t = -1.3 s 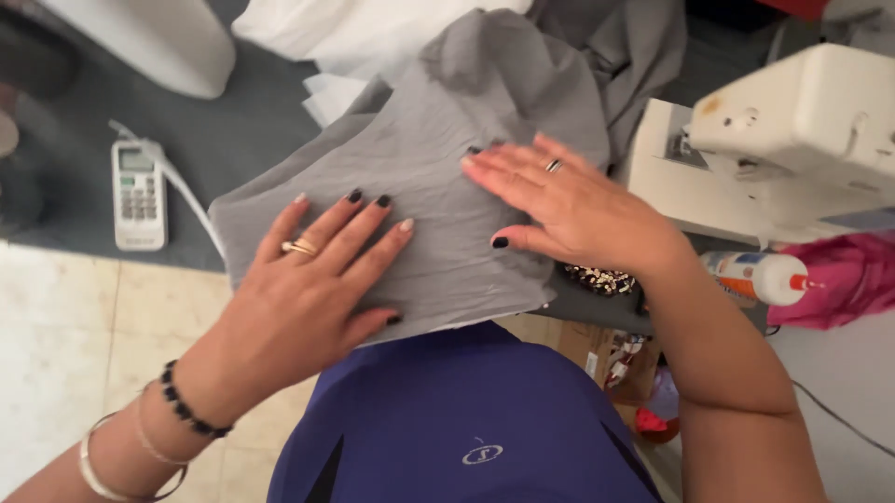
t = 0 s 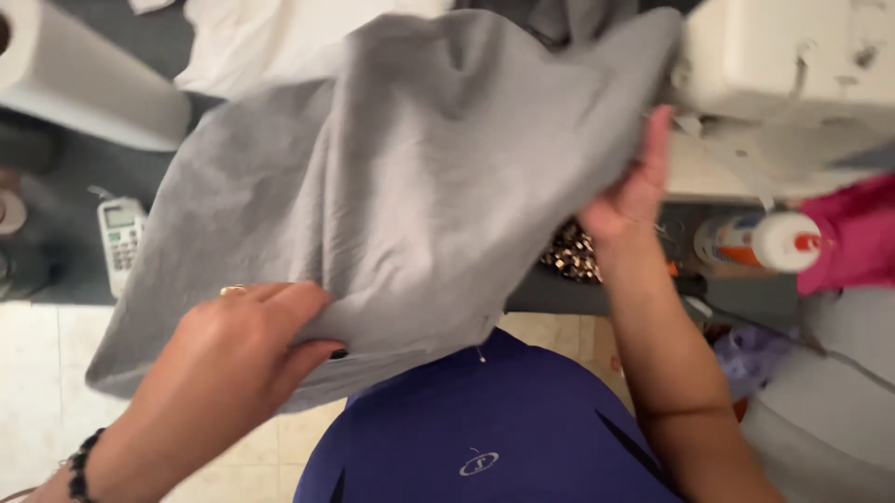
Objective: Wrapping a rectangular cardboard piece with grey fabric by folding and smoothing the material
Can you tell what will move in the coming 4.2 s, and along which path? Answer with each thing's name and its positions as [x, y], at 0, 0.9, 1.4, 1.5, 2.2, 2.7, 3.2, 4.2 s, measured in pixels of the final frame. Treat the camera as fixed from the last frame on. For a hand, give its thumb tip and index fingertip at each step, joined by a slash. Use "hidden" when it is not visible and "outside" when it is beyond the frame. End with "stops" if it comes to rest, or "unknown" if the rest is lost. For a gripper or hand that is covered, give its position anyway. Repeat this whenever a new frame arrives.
grey fabric: [406, 203] [361, 143] [427, 164] [434, 172] [404, 161] [420, 158] [420, 170] [445, 179]
left hand: [337, 346]/[294, 337] [285, 288]/[283, 297] [189, 295]/[204, 267] [209, 286]/[213, 275] [361, 243]/[353, 188] [444, 231]/[430, 248] [443, 268]/[438, 247] [446, 305]/[453, 299]
right hand: [665, 111]/[602, 80] [671, 60]/[643, 35] [690, 29]/[656, 21] [677, 60]/[654, 50] [454, 197]/[443, 194] [450, 212]/[437, 227] [457, 230]/[455, 225] [516, 256]/[515, 240]

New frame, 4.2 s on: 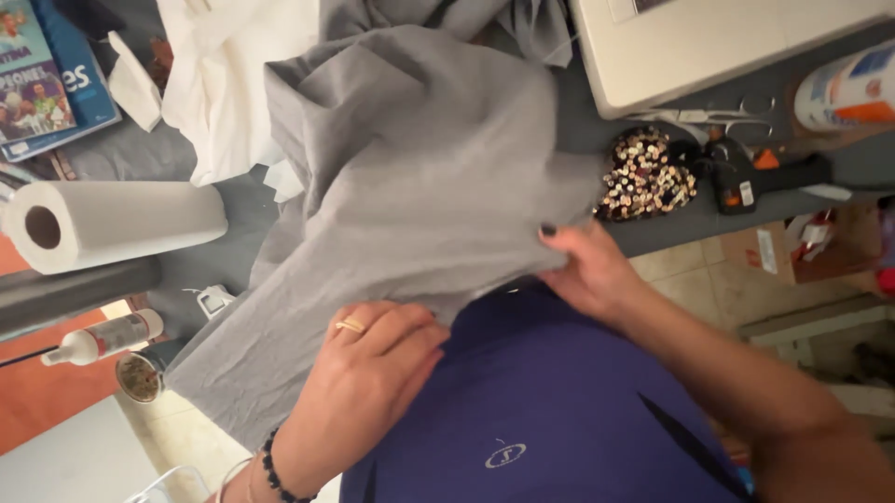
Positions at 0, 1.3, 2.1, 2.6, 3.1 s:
grey fabric: [406, 203] [321, 154] [317, 237] [365, 229] hidden
left hand: [439, 348]/[445, 338] [320, 369]/[292, 381] [249, 278]/[205, 261] [200, 242]/[215, 265] [424, 300]/[412, 271]
right hand: [534, 232]/[529, 213] [619, 167]/[610, 157] [500, 144]/[494, 109] [526, 50]/[526, 51] unknown

